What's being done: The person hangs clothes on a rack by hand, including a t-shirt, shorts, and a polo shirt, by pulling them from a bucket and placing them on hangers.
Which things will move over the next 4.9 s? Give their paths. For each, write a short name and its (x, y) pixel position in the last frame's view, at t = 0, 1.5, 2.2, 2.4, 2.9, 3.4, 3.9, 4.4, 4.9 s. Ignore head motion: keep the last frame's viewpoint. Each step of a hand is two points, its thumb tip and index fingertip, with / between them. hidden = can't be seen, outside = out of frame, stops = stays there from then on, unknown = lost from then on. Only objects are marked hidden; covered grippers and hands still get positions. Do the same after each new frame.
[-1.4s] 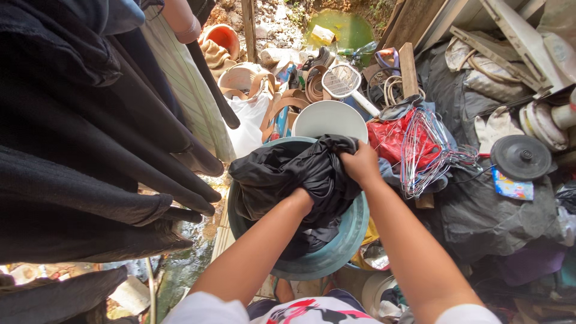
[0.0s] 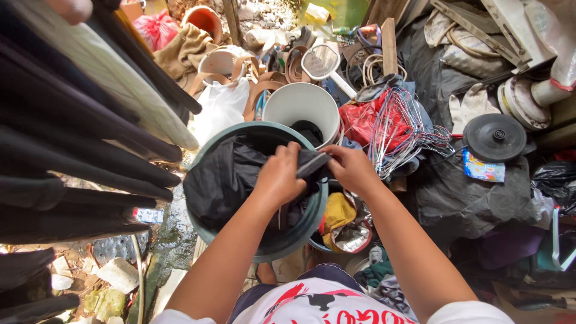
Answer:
black trousers: (239, 180) (259, 183) (239, 209) (219, 222) (194, 253) (200, 249) (232, 232) (249, 191) (251, 173)
silver wire hanger: hidden hidden hidden (274, 191) (223, 249) (223, 248) (258, 235) (281, 178) (270, 146)
left hand: (301, 181)/(294, 150) (254, 174)/(257, 171) (197, 198)/(206, 193) (181, 199)/(186, 188) (175, 206)/(188, 198) (183, 209)/(195, 194) (218, 173)/(237, 179) (175, 161)/(170, 154) (172, 165)/(177, 153)
right hand: (327, 166)/(322, 153) (349, 117)/(364, 119) (259, 136)/(274, 124) (298, 138)/(321, 146) (229, 229)/(263, 233) (236, 232)/(280, 228) (262, 199)/(285, 187) (306, 127)/(326, 125) (305, 99)/(326, 97)

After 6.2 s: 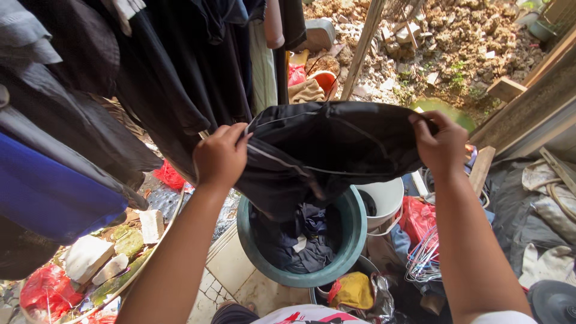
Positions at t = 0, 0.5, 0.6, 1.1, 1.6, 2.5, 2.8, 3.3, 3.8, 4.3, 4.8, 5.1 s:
black trousers: (320, 157) (325, 163) (326, 163) (277, 119) (87, 8) outside outside outside outside outside outside (0, 110)
silver wire hanger: (324, 144) (329, 135) (331, 137) (279, 75) outside hidden hidden hidden outside hidden hidden hidden
left hand: (248, 134)/(244, 125) (267, 131)/(265, 119) (270, 129)/(272, 116) (201, 80)/(200, 62) outside unknown
right hand: (414, 118)/(418, 115) (391, 136)/(401, 140) (380, 139)/(390, 137) (353, 90)/(367, 54) outside unknown

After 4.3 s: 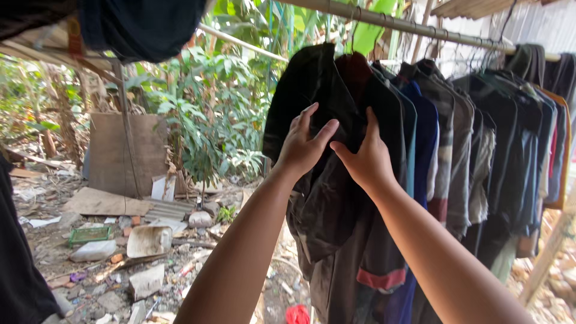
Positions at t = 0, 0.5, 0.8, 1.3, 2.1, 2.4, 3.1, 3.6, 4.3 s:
black trousers: (324, 193) (301, 198) (311, 255) (317, 283) outside stops
left hand: (333, 123)/(314, 105) (316, 249)/(286, 226) outside/(311, 308) outside outside outside outside outside outside
right hand: (333, 145)/(372, 109) (332, 230)/(343, 235) (343, 323)/(345, 311) outside outside outside outside outside outside

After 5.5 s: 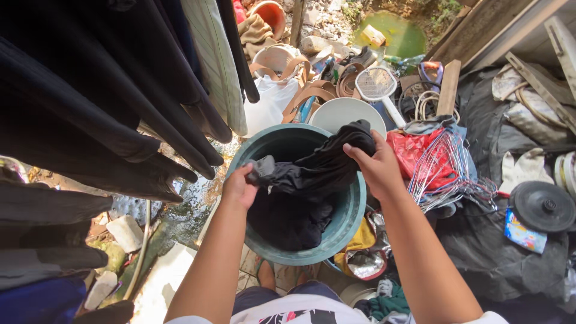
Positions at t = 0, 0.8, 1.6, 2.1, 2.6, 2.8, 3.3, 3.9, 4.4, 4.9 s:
dark polo shirt with grey collar: (315, 171) (291, 186) (345, 188) (359, 170) (378, 159) (377, 162) (364, 170) (355, 164) (354, 157) (350, 158)
red wire hanger: hidden hidden hidden hidden (414, 175) (423, 175) (420, 169) (415, 155) (413, 150) (411, 141)
left hand: (249, 166)/(252, 163) (278, 158)/(276, 144) (327, 164)/(336, 159) (356, 161)/(354, 155) (371, 151)/(363, 148) (368, 150)/(362, 148) (357, 155)/(351, 154) (348, 148)/(343, 151) (348, 143)/(341, 144) (336, 144)/(332, 150)
right hand: (346, 146)/(351, 129) (295, 187)/(300, 173) (392, 183)/(393, 174) (411, 181)/(420, 184) (428, 180)/(432, 182) (427, 180)/(430, 179) (421, 177)/(423, 175) (410, 162)/(414, 159) (398, 144)/(401, 140) (389, 141)/(390, 137)

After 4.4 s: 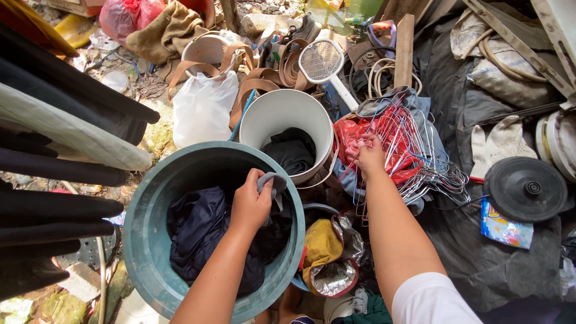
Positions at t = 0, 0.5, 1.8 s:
dark polo shirt with grey collar: (273, 205) (270, 204) (232, 240)
red wire hanger: (378, 148) (375, 137) (276, 249)
left hand: (272, 178)/(265, 180) (258, 181)/(258, 187) (214, 243)/(202, 229)
right hand: (359, 143)/(362, 138) (348, 142)/(350, 135) (314, 231)/(310, 238)

